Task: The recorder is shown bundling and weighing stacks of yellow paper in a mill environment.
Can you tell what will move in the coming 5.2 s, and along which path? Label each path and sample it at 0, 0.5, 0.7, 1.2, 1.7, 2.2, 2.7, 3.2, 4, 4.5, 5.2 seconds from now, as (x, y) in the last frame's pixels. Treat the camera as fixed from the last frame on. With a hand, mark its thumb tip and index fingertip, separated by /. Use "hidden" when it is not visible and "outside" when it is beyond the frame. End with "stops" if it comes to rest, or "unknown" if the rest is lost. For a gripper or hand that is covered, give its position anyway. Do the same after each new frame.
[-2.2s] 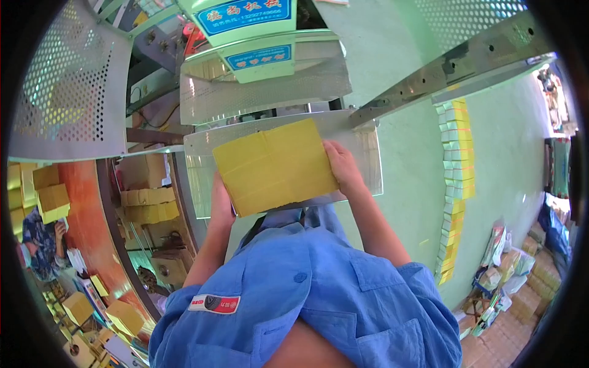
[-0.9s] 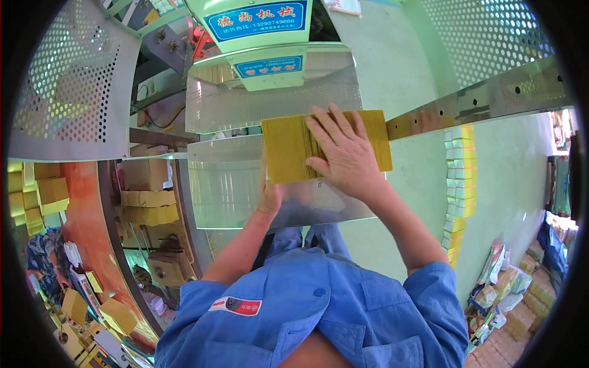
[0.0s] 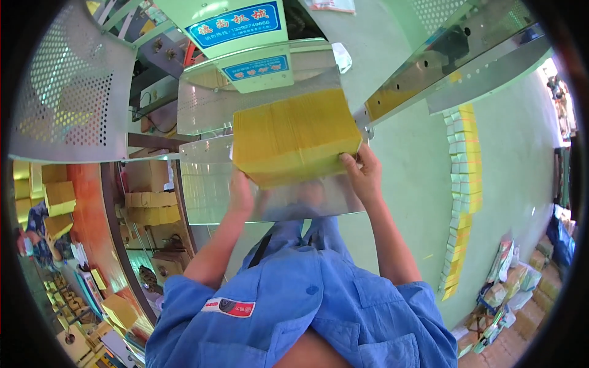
stack of yellow paper: (294, 136) (282, 159) (289, 157) (291, 160) (288, 147) (290, 115) (295, 112) (265, 116) (267, 161) (269, 159) (321, 203)
left hand: (244, 163)/(250, 151) (222, 159)/(238, 162) (228, 160)/(246, 163) (228, 166)/(250, 163) (236, 150)/(245, 132) (242, 119)/(248, 106) (251, 125)/(250, 114) (233, 110)/(241, 103) (217, 170)/(222, 170) (221, 171)/(222, 166) (283, 171)/(288, 167)
right hand: (342, 157)/(346, 151) (343, 138)/(334, 148) (346, 143)/(339, 144) (346, 143)/(340, 144) (341, 135)/(332, 123) (338, 106)/(329, 95) (328, 107)/(326, 101) (299, 102)/(300, 89) (322, 150)/(319, 151) (319, 144)/(319, 139) (381, 218)/(376, 209)

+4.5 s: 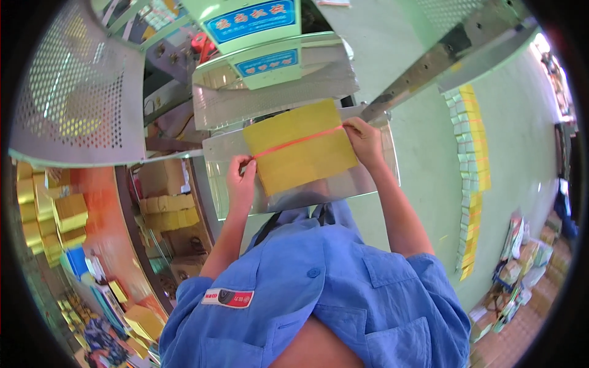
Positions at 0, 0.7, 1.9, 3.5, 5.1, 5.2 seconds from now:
stack of yellow paper: (300, 147) (350, 187) (498, 223) hidden hidden hidden
left hand: (252, 162)/(252, 158) (309, 160)/(313, 156) (494, 208)/(493, 213) (427, 285)/(418, 286) outside outside
right hand: (346, 129)/(345, 125) (407, 195)/(401, 188) (508, 226)/(505, 223) (489, 222)/(490, 220) (268, 253)/(267, 252) (251, 290)/(252, 288)

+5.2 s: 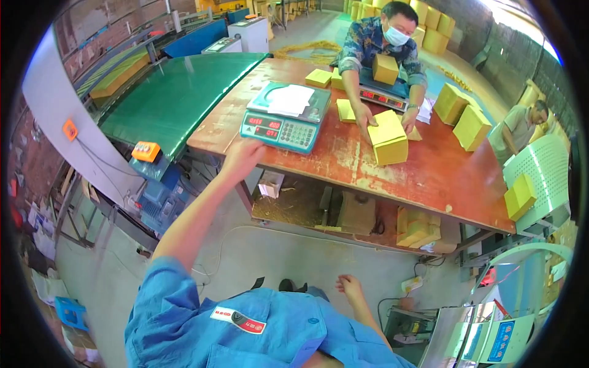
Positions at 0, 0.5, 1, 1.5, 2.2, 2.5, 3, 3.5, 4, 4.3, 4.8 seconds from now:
white paper sheet: (291, 99) (297, 97) (297, 95) (296, 93) (278, 87) (275, 84) (345, 90) (507, 154) (528, 184) (529, 184) (528, 191)
white paper sheet: hidden hidden hidden (298, 107) (287, 86) (318, 88) (407, 188) (467, 207) (476, 200) (497, 216) (513, 224)
left hand: (263, 150)/(259, 150) (305, 104)/(289, 90) (309, 109)/(292, 95) (290, 97)/(285, 97) (283, 87)/(283, 94) (264, 89)/(266, 89) (320, 92)/(324, 93) (496, 146)/(496, 147) (525, 179)/(524, 179) (528, 176)/(523, 168) (527, 186)/(529, 186)
right hand: (341, 279)/(338, 277) (328, 191)/(322, 187) (315, 106)/(315, 105) (311, 100)/(313, 96) (290, 92)/(288, 95) (325, 97)/(324, 99) (419, 187)/(422, 186) (475, 201)/(475, 201) (481, 206)/(481, 206) (503, 223)/(504, 222) (515, 228)/(517, 227)

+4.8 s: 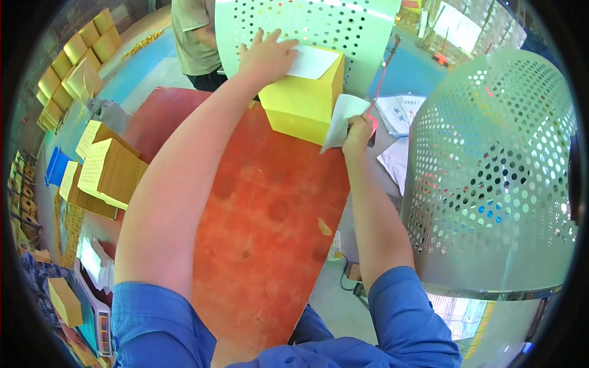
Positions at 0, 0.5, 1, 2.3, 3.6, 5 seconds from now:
stack of yellow paper: (303, 98) (290, 166) (250, 348) (446, 312) stops
white paper sheet: (306, 62) (278, 136) outside (438, 309) hidden hidden
white paper sheet: (343, 121) (312, 213) (306, 357) (477, 318) hidden hidden
left hand: (295, 58)/(297, 48) (260, 137)/(273, 121) outside (435, 327)/(436, 312) (437, 318)/(434, 310) (437, 309)/(432, 306)
right hand: (354, 120)/(354, 116) (332, 197)/(325, 187) (300, 347)/(298, 347) (477, 307)/(475, 312) (475, 310)/(467, 306) (470, 310)/(467, 307)

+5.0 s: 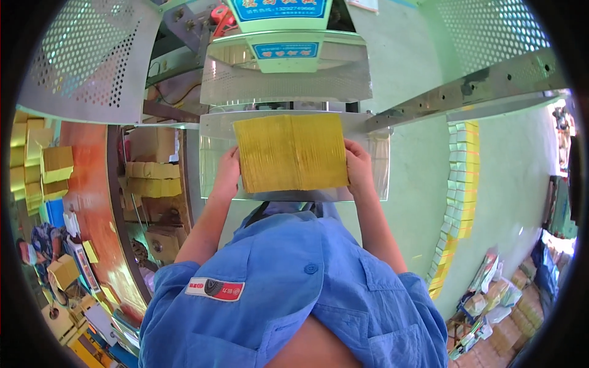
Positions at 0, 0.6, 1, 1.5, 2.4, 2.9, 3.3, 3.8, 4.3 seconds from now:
stack of yellow paper: (292, 153) (316, 129) (333, 130) (342, 128) (327, 120) (307, 147) stops
white paper sheet: hidden hidden (273, 148) (279, 143) (264, 131) (249, 153) (241, 139) (252, 133) (253, 131)
white paper sheet: hidden (372, 137) hidden hidden hidden (359, 143) hidden hidden hidden
left hand: (240, 145)/(250, 145) (271, 145)/(272, 136) (286, 146)/(286, 138) (291, 139)/(292, 125) (277, 138)/(277, 130) (249, 134)/(261, 136) (241, 137)/(253, 136) (253, 140)/(263, 140) (255, 140)/(264, 137)
right hand: (341, 146)/(336, 142) (365, 136)/(362, 125) (378, 140)/(379, 138) (325, 131)/(333, 93) (367, 151)/(373, 134) (362, 144)/(353, 144) (363, 151)/(355, 148) (366, 148)/(358, 145) (359, 143)/(353, 140)

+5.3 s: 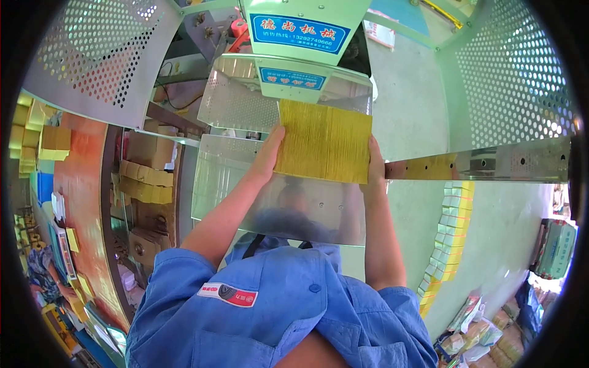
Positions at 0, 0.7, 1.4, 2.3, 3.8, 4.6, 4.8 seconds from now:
stack of yellow paper: (323, 142) (323, 141) (321, 141) (279, 182) (423, 305) (449, 309) (442, 304)
white paper sheet: hidden hidden hidden (325, 180) (429, 313) (450, 318) (448, 303)
left hand: (282, 129)/(292, 121) (286, 130)/(295, 126) (287, 128)/(296, 127) (235, 173)/(244, 172) (440, 287)/(435, 284) (457, 288)/(453, 295) (442, 289)/(442, 294)
right hand: (373, 138)/(362, 130) (372, 142)/(358, 131) (359, 141)/(361, 133) (327, 188)/(321, 181) (428, 319)/(428, 310) (454, 316)/(451, 312) (451, 304)/(447, 302)

